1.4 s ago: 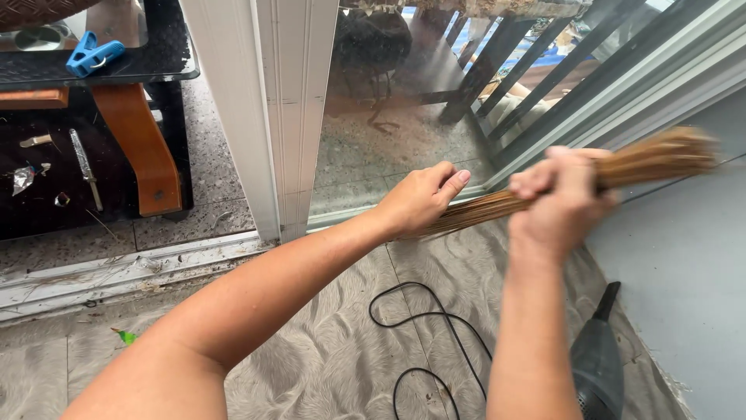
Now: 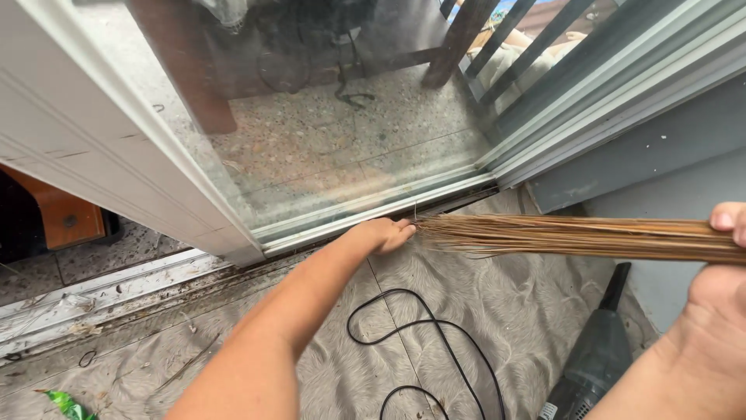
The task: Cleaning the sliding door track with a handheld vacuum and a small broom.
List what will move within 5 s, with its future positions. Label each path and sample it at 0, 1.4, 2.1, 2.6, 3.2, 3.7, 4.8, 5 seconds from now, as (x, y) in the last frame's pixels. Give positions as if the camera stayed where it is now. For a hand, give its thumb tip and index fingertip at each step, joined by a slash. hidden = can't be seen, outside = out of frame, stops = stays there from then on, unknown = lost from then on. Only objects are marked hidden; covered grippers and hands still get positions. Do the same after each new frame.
brown stick broom with black band: (629, 238) (543, 110) (508, 176) (526, 179) (554, 184) (538, 178) (444, 212) (501, 228)
left hand: (413, 228)/(411, 223) (263, 280)/(264, 272) (376, 221)/(374, 217) (491, 240)/(491, 189) (481, 219)/(468, 211) (479, 215)/(470, 207) (399, 253)/(400, 248) (416, 244)/(416, 238)
right hand: outside/(708, 248) (558, 45)/(552, 60) (542, 113)/(541, 135) (628, 63)/(604, 118) (696, 102)/(637, 166) (608, 93)/(589, 138) (438, 173)/(439, 192) (646, 177)/(601, 216)

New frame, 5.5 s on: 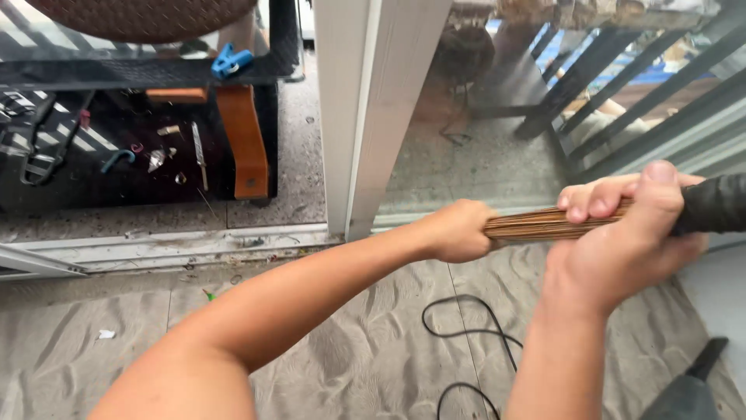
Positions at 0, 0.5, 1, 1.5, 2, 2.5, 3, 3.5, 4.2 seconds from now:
brown stick broom with black band: (571, 222) (577, 232) (540, 234) (535, 249) (501, 235) (508, 239) (495, 237) (503, 263) (501, 245)
left hand: (500, 243)/(491, 238) (501, 249)/(496, 242) (475, 247)/(468, 241) (461, 249)/(469, 240) (445, 244)/(449, 241) (450, 244)/(452, 241) (440, 244)/(427, 228) (431, 255)/(425, 254) (440, 247)/(433, 247)
right hand: (647, 174)/(625, 192) (646, 186)/(632, 205) (610, 188)/(596, 211) (599, 209)/(593, 232) (548, 196)/(546, 210) (554, 207)/(548, 225) (562, 199)/(562, 219) (557, 250)/(557, 260) (529, 212)/(532, 230)

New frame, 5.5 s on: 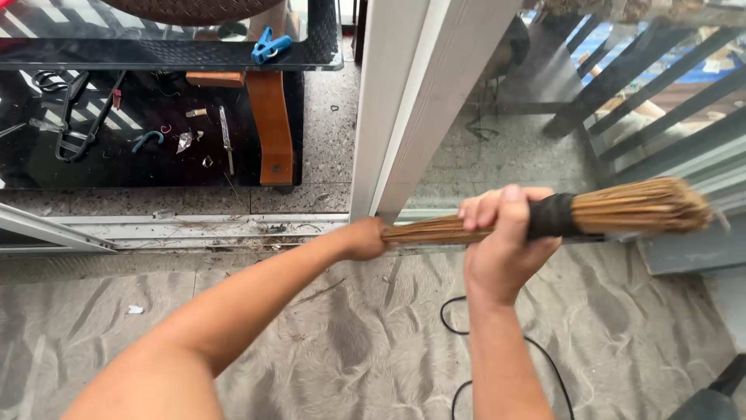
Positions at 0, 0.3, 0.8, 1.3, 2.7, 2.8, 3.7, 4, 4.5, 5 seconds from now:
brown stick broom with black band: (478, 226) (488, 238) (469, 227) (442, 224) (673, 186) (675, 174) (665, 184) (706, 181) (637, 171) outside
left hand: (396, 245)/(393, 244) (435, 246)/(426, 246) (426, 248)/(417, 244) (407, 246)/(406, 240) (408, 235)/(401, 234) (401, 253)/(398, 250) (434, 309)/(423, 303) (415, 326)/(410, 323) (413, 323)/(412, 321) (404, 333)/(405, 331)
right hand: (507, 190)/(508, 200) (482, 212)/(495, 218) (486, 195)/(496, 200) (437, 195)/(444, 210) outside/(741, 151) (727, 115)/(739, 123) outside outside outside/(734, 144) outside

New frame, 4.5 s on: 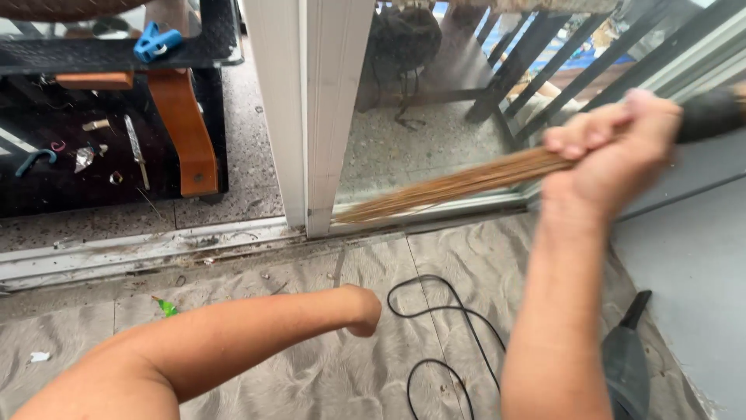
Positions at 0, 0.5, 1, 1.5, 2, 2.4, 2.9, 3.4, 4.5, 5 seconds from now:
brown stick broom with black band: (548, 160) (638, 168) (599, 171) (597, 175) (589, 184) (511, 186) (498, 175) (479, 155) (512, 147) (500, 155)
left hand: (362, 325)/(362, 323) (353, 336)/(355, 334) (355, 339)/(357, 338) (357, 338)/(357, 335) (367, 335)/(361, 330) (474, 233)/(451, 177) (466, 215)/(454, 215) (477, 209)/(478, 202) (481, 191)/(471, 185) (487, 194)/(478, 188)
right hand: (640, 94)/(620, 132) (738, 106)/(700, 158) (706, 106)/(675, 144) (684, 107)/(661, 143) (701, 128)/(671, 165) (533, 140)/(534, 160) (510, 128)/(514, 140) (470, 121)/(477, 144) (584, 65)/(604, 83) (524, 108)/(562, 94)

